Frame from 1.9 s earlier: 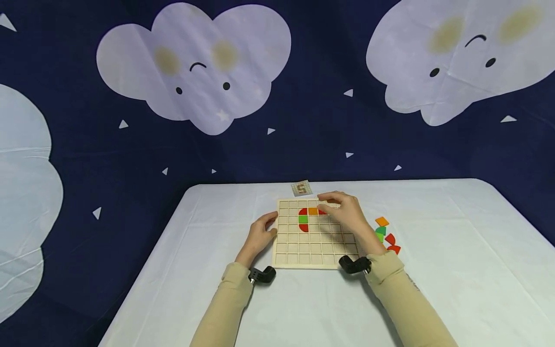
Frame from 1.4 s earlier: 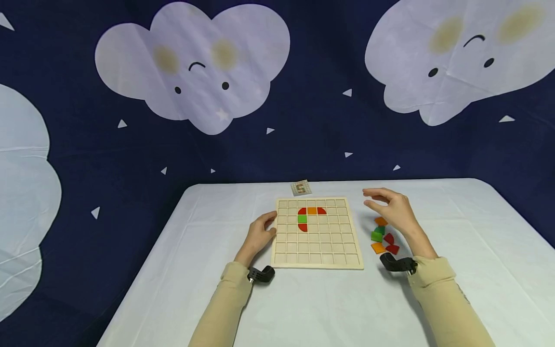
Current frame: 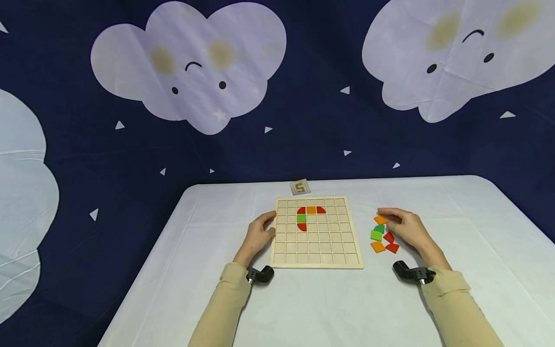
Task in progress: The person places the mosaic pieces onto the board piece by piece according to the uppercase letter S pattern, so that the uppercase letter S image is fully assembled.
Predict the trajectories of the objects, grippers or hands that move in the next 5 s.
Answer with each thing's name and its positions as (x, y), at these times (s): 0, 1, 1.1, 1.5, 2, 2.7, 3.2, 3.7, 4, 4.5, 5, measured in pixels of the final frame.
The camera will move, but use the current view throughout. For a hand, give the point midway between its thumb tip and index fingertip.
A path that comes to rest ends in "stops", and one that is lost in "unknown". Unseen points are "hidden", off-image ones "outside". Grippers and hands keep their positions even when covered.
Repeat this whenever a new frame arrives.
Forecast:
orange square tile: (380, 220) (375, 204) (370, 202) (347, 199) (323, 206) (314, 215) (312, 223) stops
right hand: (385, 217) (379, 203) (375, 201) (351, 198) (327, 205) (318, 214) (315, 221) (314, 223) (314, 224) (314, 221) (352, 200)

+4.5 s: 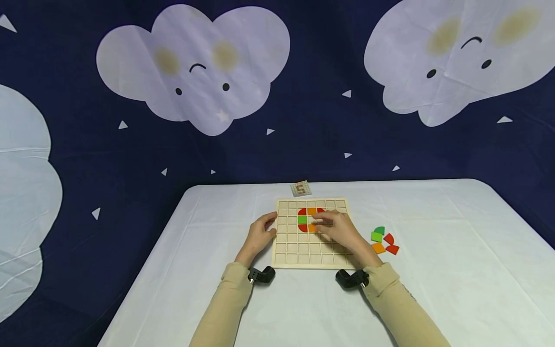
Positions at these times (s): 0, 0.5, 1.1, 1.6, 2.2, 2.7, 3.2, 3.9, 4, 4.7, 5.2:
teal quarter-circle tile: (380, 230) (380, 230) (380, 230) (380, 230) (379, 226) (380, 225) (381, 222) (380, 207) (373, 207) (339, 207) (329, 213)
right hand: (315, 222) (353, 201) (385, 208) (384, 220) (383, 224) (383, 224) (383, 221) (381, 206) (375, 205) (341, 207) (329, 211)

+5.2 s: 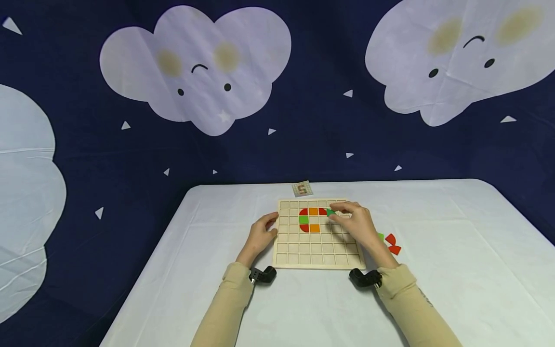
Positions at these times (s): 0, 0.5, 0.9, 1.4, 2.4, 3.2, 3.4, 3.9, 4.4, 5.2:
teal quarter-circle tile: (330, 213) (325, 220) (324, 226) stops
light green square tile: (381, 237) (381, 237) (381, 237) (381, 237) (381, 237) (381, 237) (381, 237) (378, 237) (379, 235) (360, 221)
right hand: (331, 211) (325, 219) (324, 224) (323, 226) (339, 210) (383, 218) (385, 223) (383, 237) (382, 234) (364, 219)

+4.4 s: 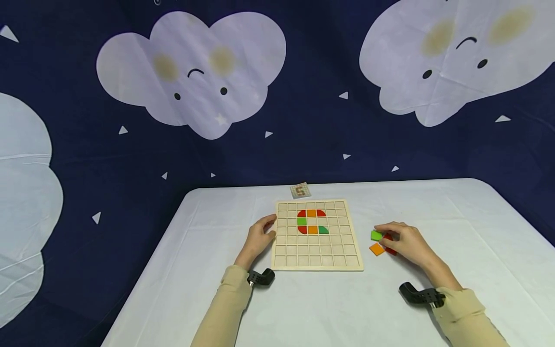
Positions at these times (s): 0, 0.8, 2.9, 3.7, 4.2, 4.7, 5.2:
light green square tile: (376, 235) (358, 222) (324, 239) stops
right hand: (380, 234) (361, 220) (325, 237) (365, 218) (390, 222) (392, 232) (386, 235)

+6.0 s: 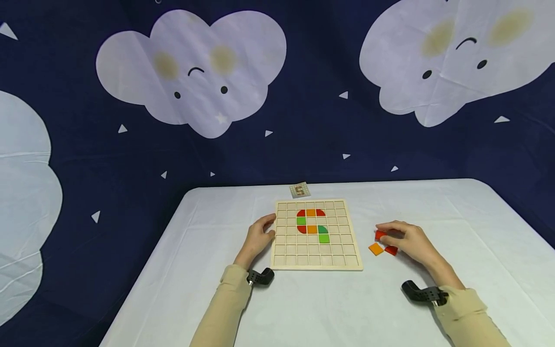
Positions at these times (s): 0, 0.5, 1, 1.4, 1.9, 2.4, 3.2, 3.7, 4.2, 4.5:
red quarter-circle tile: (380, 235) (371, 220) (336, 226) (324, 234) (323, 241) (324, 247) stops
right hand: (380, 232) (370, 219) (336, 225) (324, 232) (322, 240) (322, 246) (337, 230) (368, 231) (380, 241) (379, 245)

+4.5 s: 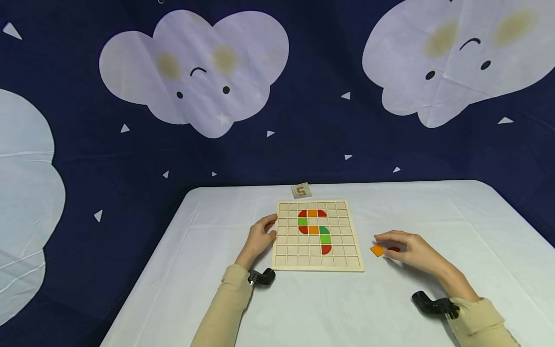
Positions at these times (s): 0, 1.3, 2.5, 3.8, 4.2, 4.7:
orange square tile: (377, 251) (371, 228) (317, 236) (315, 250) stops
right hand: (380, 246) (375, 227) (320, 234) (316, 248) (334, 228) (383, 225)

